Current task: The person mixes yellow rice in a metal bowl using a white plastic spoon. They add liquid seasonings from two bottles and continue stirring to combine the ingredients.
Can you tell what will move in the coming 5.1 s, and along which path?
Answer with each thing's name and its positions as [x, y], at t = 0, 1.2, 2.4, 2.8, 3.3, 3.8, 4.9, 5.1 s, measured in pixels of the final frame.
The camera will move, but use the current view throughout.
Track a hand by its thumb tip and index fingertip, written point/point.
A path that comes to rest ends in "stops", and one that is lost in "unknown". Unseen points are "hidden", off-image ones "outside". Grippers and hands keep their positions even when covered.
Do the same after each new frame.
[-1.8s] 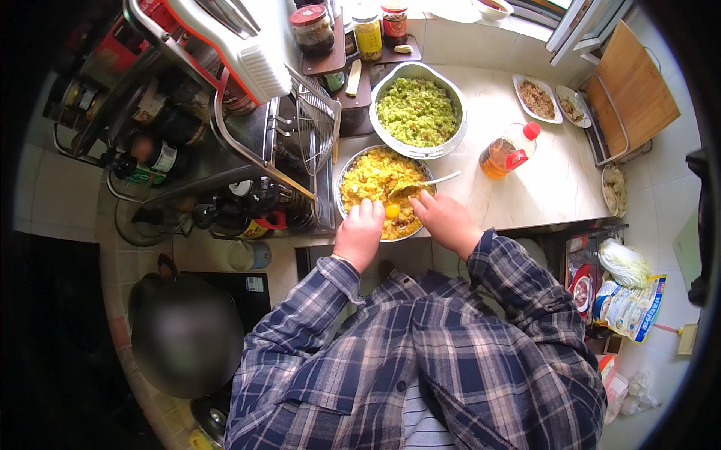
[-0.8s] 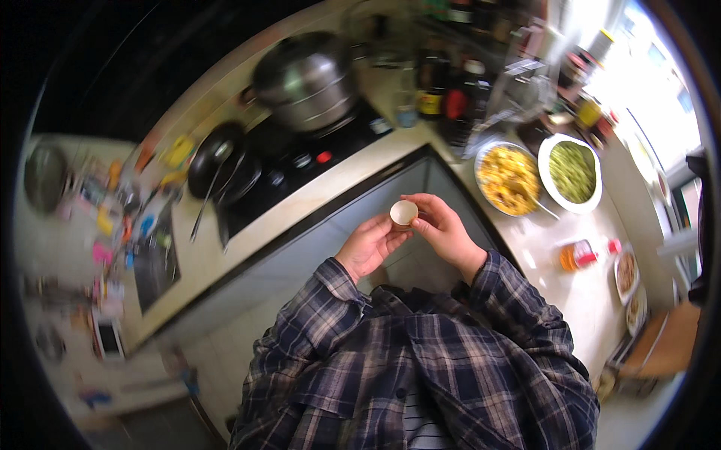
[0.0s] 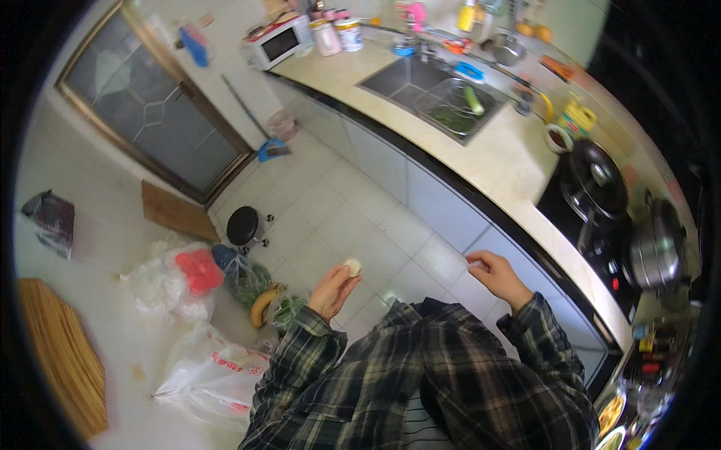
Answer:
cracked eggshell: [351, 268] [273, 204] hidden hidden hidden hidden hidden hidden
left hand: [346, 268]/[353, 265] [267, 200]/[272, 202] [311, 120]/[316, 127] [374, 120]/[380, 130] [476, 224]/[473, 215] [539, 351]/[542, 342] [588, 356]/[586, 355] [595, 380]/[593, 379]
right hand: [470, 272]/[469, 260] [371, 140]/[371, 140] [350, 183]/[353, 187] [354, 276]/[353, 281] [386, 331]/[392, 335] [409, 378]/[409, 383] [574, 449]/outside [572, 447]/outside

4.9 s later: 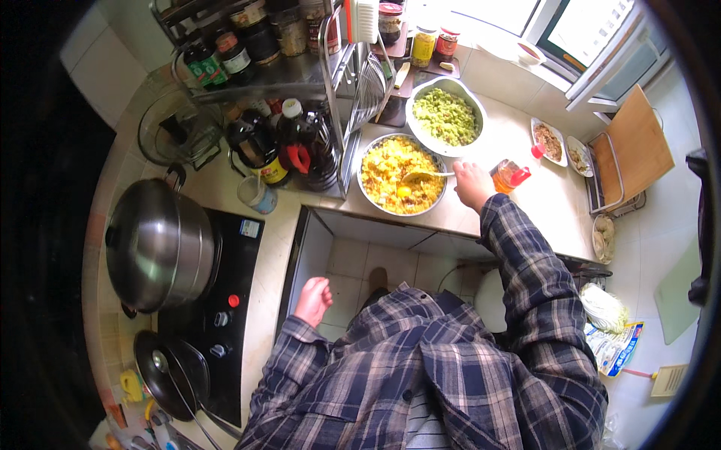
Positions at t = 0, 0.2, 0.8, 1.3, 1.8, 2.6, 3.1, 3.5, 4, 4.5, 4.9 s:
long-handled mixing spoon: [429, 174] [431, 182] [410, 193] [417, 185] [426, 197] [419, 188] [419, 179] [391, 200] [427, 170] [431, 160] [423, 173]
left hand: [324, 281]/[325, 281] [350, 242]/[350, 244] [365, 223]/[364, 226] [371, 212]/[370, 220] stops
right hand: [458, 188]/[460, 173] [455, 192]/[457, 179] [436, 200]/[435, 198] [442, 192]/[442, 192] [452, 207]/[455, 204] [443, 197]/[443, 195] [436, 195]/[437, 192] [413, 212]/[413, 208] [446, 186]/[446, 184] [449, 180]/[448, 179] [437, 188]/[440, 185]

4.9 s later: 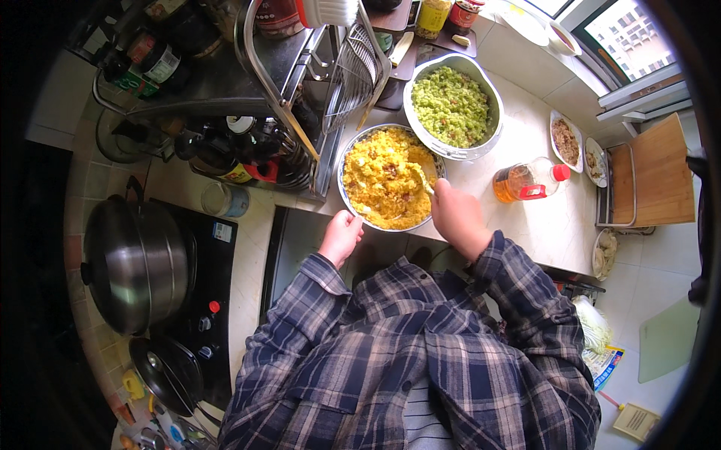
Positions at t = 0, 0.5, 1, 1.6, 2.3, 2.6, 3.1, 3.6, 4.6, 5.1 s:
long-handled mixing spoon: [424, 179] [410, 204] [422, 184] [422, 165] [425, 181] [406, 209] [398, 210] [410, 209] [423, 197] [412, 186]
right hand: [438, 198]/[442, 195] [429, 223]/[430, 221] [442, 206]/[443, 205] [439, 189]/[438, 188] [452, 208]/[458, 209] [431, 231]/[432, 229] [427, 228]/[437, 224] [437, 228]/[436, 225] [454, 210]/[454, 210] [439, 204]/[436, 203]

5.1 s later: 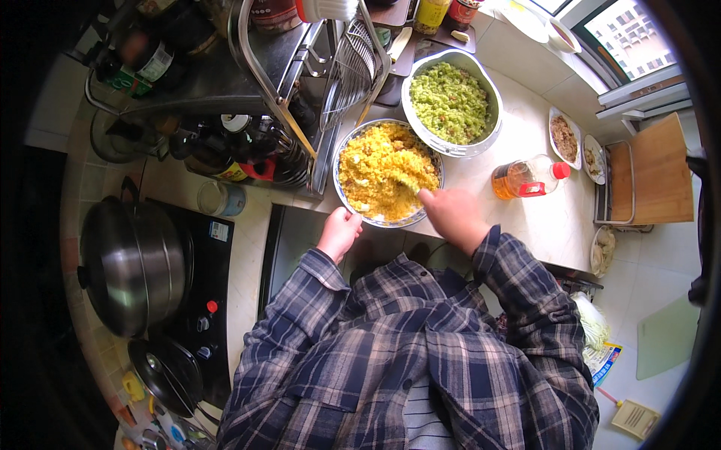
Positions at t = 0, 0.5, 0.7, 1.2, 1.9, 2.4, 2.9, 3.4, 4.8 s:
long-handled mixing spoon: [410, 183] [431, 161] [434, 167] [430, 192] [392, 201] [419, 167] [422, 172] [414, 165] [433, 187]
right hand: [437, 202]/[435, 201] [452, 188]/[451, 189] [448, 197]/[448, 195] [435, 201]/[442, 203] [416, 230]/[417, 227] [441, 202]/[436, 199] [448, 198]/[444, 195] [437, 189]/[433, 188] [442, 211]/[444, 206]

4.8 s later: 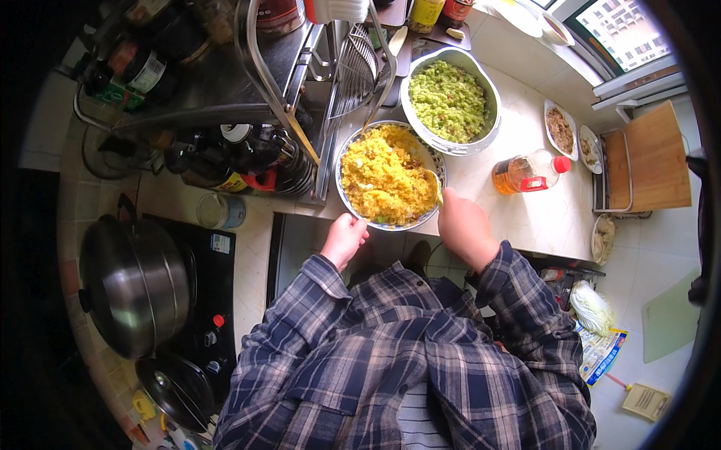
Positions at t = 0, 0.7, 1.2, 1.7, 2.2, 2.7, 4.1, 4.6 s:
long-handled mixing spoon: [436, 187] [429, 191] [394, 171] [424, 164] [389, 170] [410, 205] [386, 203] [401, 184]
right hand: [447, 211]/[448, 205] [437, 196]/[443, 199] [425, 198]/[420, 188] [449, 193]/[451, 191] [416, 184]/[417, 183] [440, 224]/[445, 224] [411, 215]/[410, 209] [438, 198]/[426, 187]

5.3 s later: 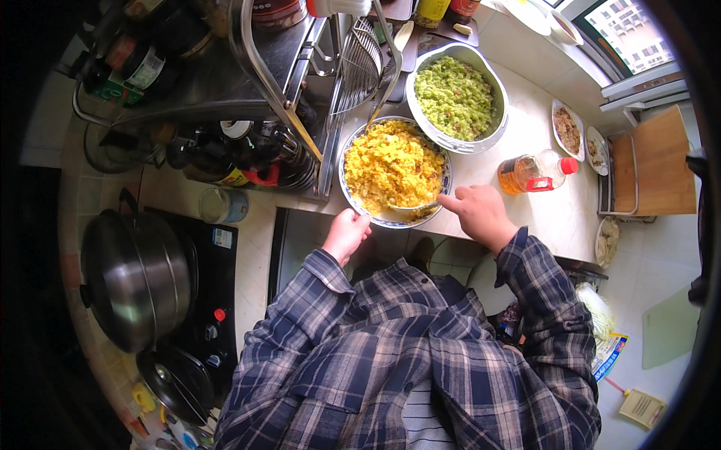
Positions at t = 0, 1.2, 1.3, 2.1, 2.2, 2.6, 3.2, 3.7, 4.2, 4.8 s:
long-handled mixing spoon: [419, 207] [425, 192] [424, 187] [451, 188] [452, 192] [440, 197] [459, 204] [446, 196] [450, 209] [445, 191]
right hand: [459, 207]/[444, 202] [463, 186]/[454, 187] [462, 182]/[452, 181] [475, 204]/[474, 198] [475, 207]/[474, 201] [456, 206]/[454, 199] [478, 219]/[478, 207] [458, 205]/[458, 196] [475, 219]/[473, 212] [460, 199]/[459, 190]

